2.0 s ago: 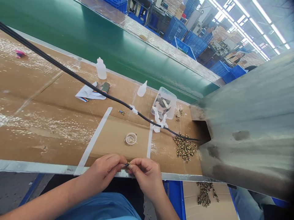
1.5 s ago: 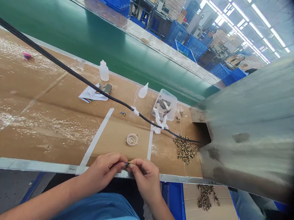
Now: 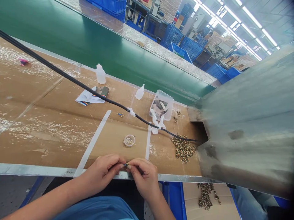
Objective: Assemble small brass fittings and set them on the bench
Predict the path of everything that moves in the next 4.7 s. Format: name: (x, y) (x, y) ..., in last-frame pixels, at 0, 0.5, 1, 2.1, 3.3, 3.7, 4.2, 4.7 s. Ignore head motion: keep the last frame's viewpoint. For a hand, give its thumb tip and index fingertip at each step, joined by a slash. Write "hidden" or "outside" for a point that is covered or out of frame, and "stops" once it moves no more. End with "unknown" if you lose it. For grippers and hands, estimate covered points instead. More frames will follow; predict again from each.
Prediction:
blue connector with brass ends: (126, 165) (126, 165) (122, 169) (100, 204) outside (94, 198) (103, 175) (116, 169)
left hand: (122, 164)/(124, 170) (122, 164)/(123, 170) (119, 168)/(121, 173) (96, 197)/(100, 201) outside (92, 192)/(95, 199) (102, 174)/(104, 179) (112, 170)/(106, 184)
right hand: (131, 165)/(126, 169) (130, 166)/(126, 170) (125, 169)/(121, 173) (101, 201)/(103, 201) outside (97, 196)/(95, 197) (106, 175)/(106, 176) (120, 171)/(116, 170)

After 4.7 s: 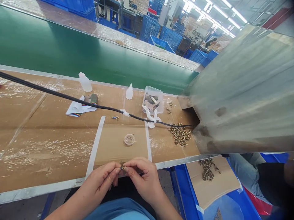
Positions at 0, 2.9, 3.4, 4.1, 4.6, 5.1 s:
blue connector with brass ends: (122, 166) (108, 114) stops
small blue connector piece: hidden hidden hidden (130, 156) (123, 157) (119, 153)
left hand: (120, 169)/(117, 182) (113, 141)/(113, 137) (112, 142)/(113, 137) (118, 160)/(121, 155) (122, 158)/(125, 155) (118, 152)/(120, 153)

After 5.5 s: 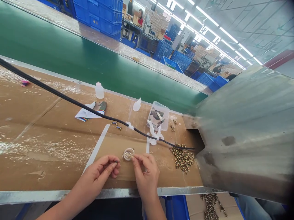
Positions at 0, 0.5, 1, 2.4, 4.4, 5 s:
small blue connector piece: (116, 163) (119, 162) (120, 164) (119, 166) hidden (121, 174)
small brass fitting: hidden hidden hidden hidden (177, 164) (148, 174)
wooden toothpick: (131, 156) (130, 157) (128, 163) (125, 168) (130, 157) (130, 157)
right hand: (135, 159)/(132, 158) (136, 157)/(133, 159) (139, 162)/(135, 166) (133, 171)/(130, 172) (179, 166)/(177, 166) (151, 175)/(151, 176)

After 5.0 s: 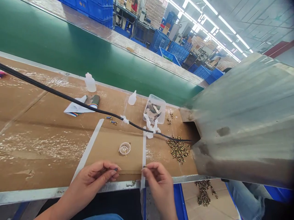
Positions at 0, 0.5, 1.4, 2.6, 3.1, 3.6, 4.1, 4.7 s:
small blue connector piece: (116, 169) (118, 171) (118, 172) (119, 175) stops
small brass fitting: (144, 167) (121, 169) (120, 170) (122, 175) stops
left hand: (114, 171)/(117, 171) (115, 173)/(119, 172) (114, 173)/(119, 173) (116, 175)/(118, 181) stops
right hand: (147, 168)/(147, 169) (124, 170)/(123, 173) (122, 171)/(121, 175) (123, 176)/(120, 180) stops

